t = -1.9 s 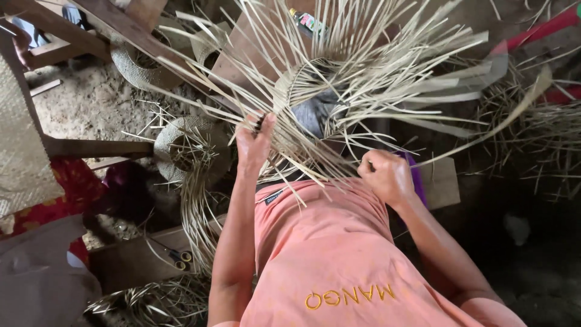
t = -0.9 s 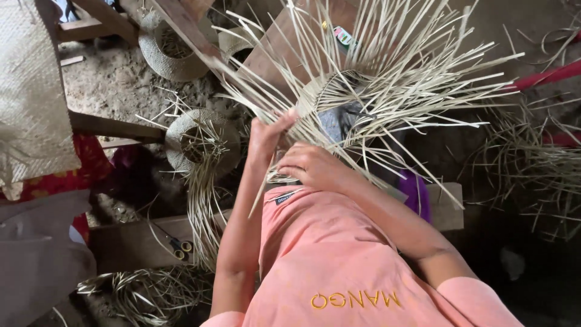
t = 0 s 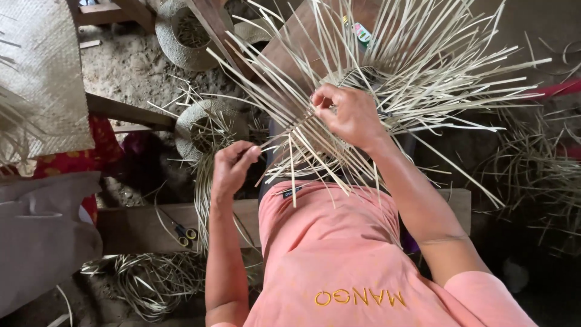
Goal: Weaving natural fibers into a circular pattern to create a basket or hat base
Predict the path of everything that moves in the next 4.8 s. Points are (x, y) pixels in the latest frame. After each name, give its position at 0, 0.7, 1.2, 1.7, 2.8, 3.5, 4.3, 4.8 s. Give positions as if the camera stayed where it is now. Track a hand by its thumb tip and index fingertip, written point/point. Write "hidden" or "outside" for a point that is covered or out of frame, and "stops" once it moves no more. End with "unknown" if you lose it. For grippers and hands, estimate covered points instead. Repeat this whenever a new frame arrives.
left hand: (258, 150)/(258, 153) (265, 141)/(267, 139) (288, 133)/(288, 138) (287, 132)/(289, 133) (282, 138)/(281, 128) (290, 136)/(294, 130) (294, 132)/(297, 134) (296, 127)/(299, 127)
right hand: (316, 113)/(316, 106) (330, 106)/(327, 99) (358, 65)/(356, 61) (307, 122)/(307, 115) (285, 124)/(292, 124) (302, 130)/(290, 130) (304, 126)/(295, 128) (305, 123)/(305, 129)

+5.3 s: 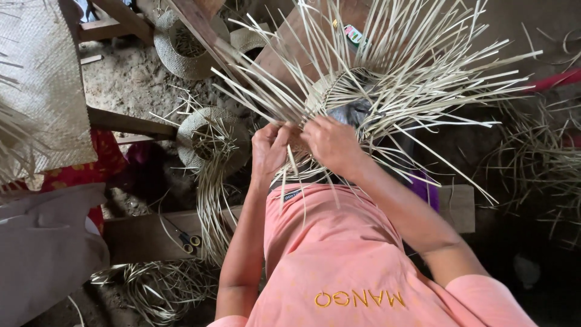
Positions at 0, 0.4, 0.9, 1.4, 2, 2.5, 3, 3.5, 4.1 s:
partly woven straw hat with loose strands: (340, 108) (343, 109) (348, 109) (350, 108) (298, 90) (329, 85) (356, 93) (349, 94) (350, 95)
left hand: (290, 125)/(296, 132) (294, 126)/(296, 136) (297, 123)/(296, 136) (298, 124)/(299, 128) (247, 112)/(249, 117) (289, 102)/(281, 94) (335, 107)/(314, 110) (324, 103)/(303, 114) (323, 105)/(304, 116)
right hand: (305, 138)/(309, 136) (320, 152)/(318, 148) (360, 176)/(357, 179) (359, 163)/(356, 168) (425, 144)/(421, 143) outside (343, 100)/(336, 93) (335, 96)/(328, 92) (324, 93)/(324, 91)

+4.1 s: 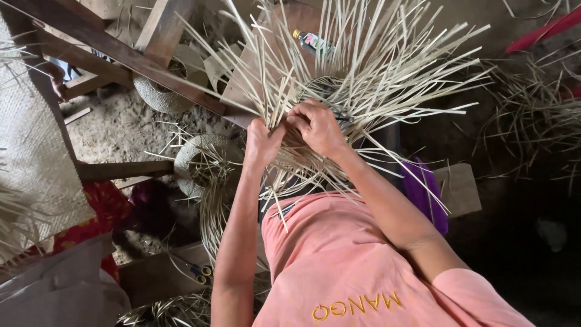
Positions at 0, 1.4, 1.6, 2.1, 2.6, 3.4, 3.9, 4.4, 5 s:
partly woven straw hat with loose strands: (316, 113) (316, 123) (316, 124) (312, 124) (305, 129) (306, 130) (307, 130) (310, 128) (312, 127)
left hand: (291, 128)/(277, 141) (261, 159)/(263, 163) (259, 161)/(260, 159) (256, 160)/(261, 159) (258, 165)/(262, 168) (258, 162)/(259, 163) (260, 160)/(263, 162) (258, 167)/(256, 161) (268, 170)/(261, 165)
right hand: (290, 117)/(290, 115) (251, 207)/(248, 209) (298, 121)/(286, 113) (307, 140)/(297, 119) (264, 144)/(255, 140) (292, 128)/(284, 122) (254, 163)/(264, 152) (257, 158)/(266, 151) (261, 157)/(262, 158)

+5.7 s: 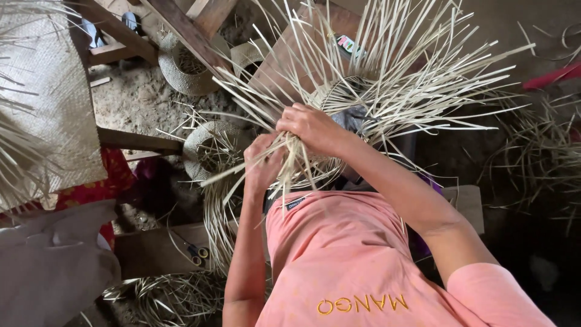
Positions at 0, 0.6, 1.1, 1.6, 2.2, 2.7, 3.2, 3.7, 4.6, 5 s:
left hand: (287, 142)/(285, 144) (286, 140)/(290, 143) (291, 142)/(289, 138) (291, 140)/(290, 137) (293, 136)/(290, 145) (294, 141)/(293, 148) (287, 135)/(289, 144) (292, 135)/(291, 150) (300, 131)/(300, 135) (301, 133)/(301, 125)
right hand: (286, 139)/(285, 135) (294, 142)/(290, 143) (282, 140)/(284, 131) (285, 140)/(288, 137) (290, 145)/(295, 134) (292, 129)/(295, 126) (296, 137)/(299, 135) (285, 129)/(292, 126) (301, 130)/(301, 123) (304, 124)/(294, 116)

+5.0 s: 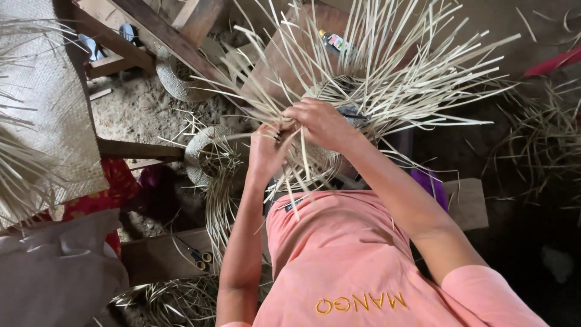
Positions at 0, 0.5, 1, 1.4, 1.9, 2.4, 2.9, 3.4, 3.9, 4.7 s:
left hand: (292, 136)/(292, 127) (292, 135)/(293, 134) (290, 129)/(291, 134) (298, 129)/(301, 129) (296, 125)/(297, 123) (300, 125)/(298, 133) (299, 129)/(298, 135) (300, 125)/(298, 130) (301, 127)/(292, 132) (306, 120)/(295, 130)
right hand: (295, 127)/(285, 119) (298, 126)/(290, 127) (301, 126)/(300, 121) (297, 122)/(298, 123) (291, 124)/(299, 120) (300, 118)/(299, 118) (300, 116)/(300, 119) (311, 116)/(311, 124) (309, 107)/(308, 112) (314, 111)/(314, 114)

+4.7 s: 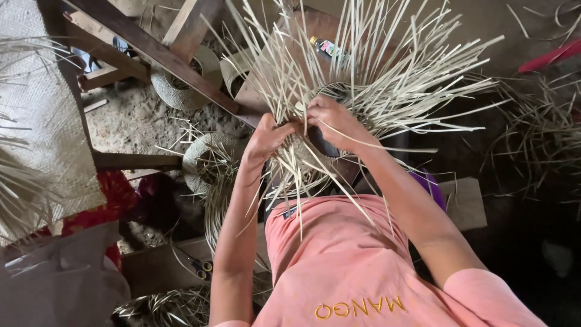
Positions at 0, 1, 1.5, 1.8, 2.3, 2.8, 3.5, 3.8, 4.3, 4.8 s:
left hand: (299, 130)/(289, 140) (295, 129)/(290, 138) (303, 133)/(299, 139) (307, 125)/(298, 135) (303, 126)/(289, 135) (301, 129)/(295, 137) (299, 126)/(293, 132) (287, 132)/(286, 134) (247, 132)/(259, 150) (267, 152)/(268, 160)
right hand: (307, 120)/(307, 123) (319, 125)/(312, 120) (310, 116)/(313, 120) (296, 105)/(297, 110) (300, 101)/(299, 103) (312, 125)/(310, 126) (296, 127)/(296, 123) (253, 156)/(253, 155) (259, 200)/(248, 189) (304, 140)/(285, 136)

